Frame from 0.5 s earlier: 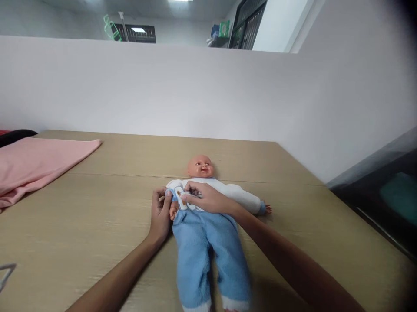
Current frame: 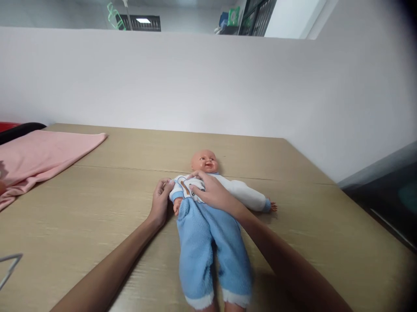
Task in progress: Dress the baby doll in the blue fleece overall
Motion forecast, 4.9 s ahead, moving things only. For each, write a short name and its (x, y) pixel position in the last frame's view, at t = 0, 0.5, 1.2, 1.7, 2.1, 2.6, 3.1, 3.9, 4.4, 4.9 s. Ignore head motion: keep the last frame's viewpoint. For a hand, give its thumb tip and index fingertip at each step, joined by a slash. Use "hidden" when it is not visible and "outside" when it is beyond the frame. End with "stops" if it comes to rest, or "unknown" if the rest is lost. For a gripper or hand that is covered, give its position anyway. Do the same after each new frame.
baby doll in white top: (207, 211) (208, 213) (208, 209) (208, 204) (211, 203) (212, 203) (211, 203) (211, 206) stops
blue fleece overall: (211, 235) (211, 234) (211, 230) (212, 225) (213, 224) (214, 223) (214, 223) (212, 225) stops
left hand: (175, 181)/(172, 184) (177, 180)/(172, 183) (184, 176)/(181, 178) unknown
right hand: (190, 187)/(188, 181) (185, 195)/(188, 200) (196, 179)/(195, 180) (199, 176)/(199, 178) (205, 176)/(205, 176) (211, 176)/(214, 179) (214, 177)/(219, 180) (264, 202)/(272, 184) (239, 193)/(245, 176) (241, 193)/(236, 181)

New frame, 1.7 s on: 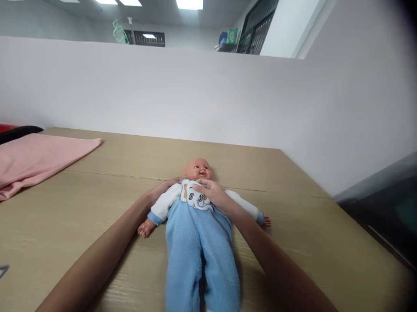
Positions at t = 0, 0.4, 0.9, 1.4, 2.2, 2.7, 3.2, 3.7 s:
right hand: (190, 186)/(191, 188) (197, 186)/(198, 186) (203, 186)/(206, 189) (206, 187)/(211, 191) (257, 216)/(265, 196) (231, 205)/(238, 187) (232, 205)/(228, 192) (230, 203)/(228, 205)

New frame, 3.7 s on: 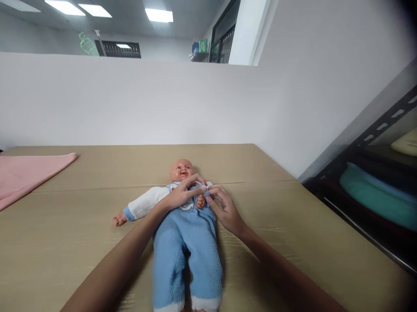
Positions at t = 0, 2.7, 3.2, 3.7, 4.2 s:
left hand: (209, 188)/(205, 188) (191, 186)/(195, 184) (176, 197)/(178, 197) (157, 210)/(158, 218) (158, 209)/(157, 214)
right hand: (207, 196)/(207, 198) (233, 210)/(227, 200) (207, 202)/(209, 205) (210, 195)/(207, 198) (211, 201)/(211, 205)

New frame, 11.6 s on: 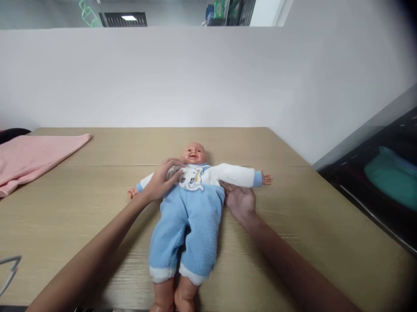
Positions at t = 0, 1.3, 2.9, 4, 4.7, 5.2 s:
left hand: (182, 171)/(185, 168) (143, 173)/(149, 182) (119, 165)/(139, 174) (124, 166)/(139, 173) (126, 166)/(139, 174) (142, 174)/(142, 180)
right hand: (242, 176)/(223, 172) (239, 171)/(227, 166) (270, 172)/(257, 168) (260, 176)/(258, 183) (256, 192)/(255, 192) (256, 192)/(256, 193)

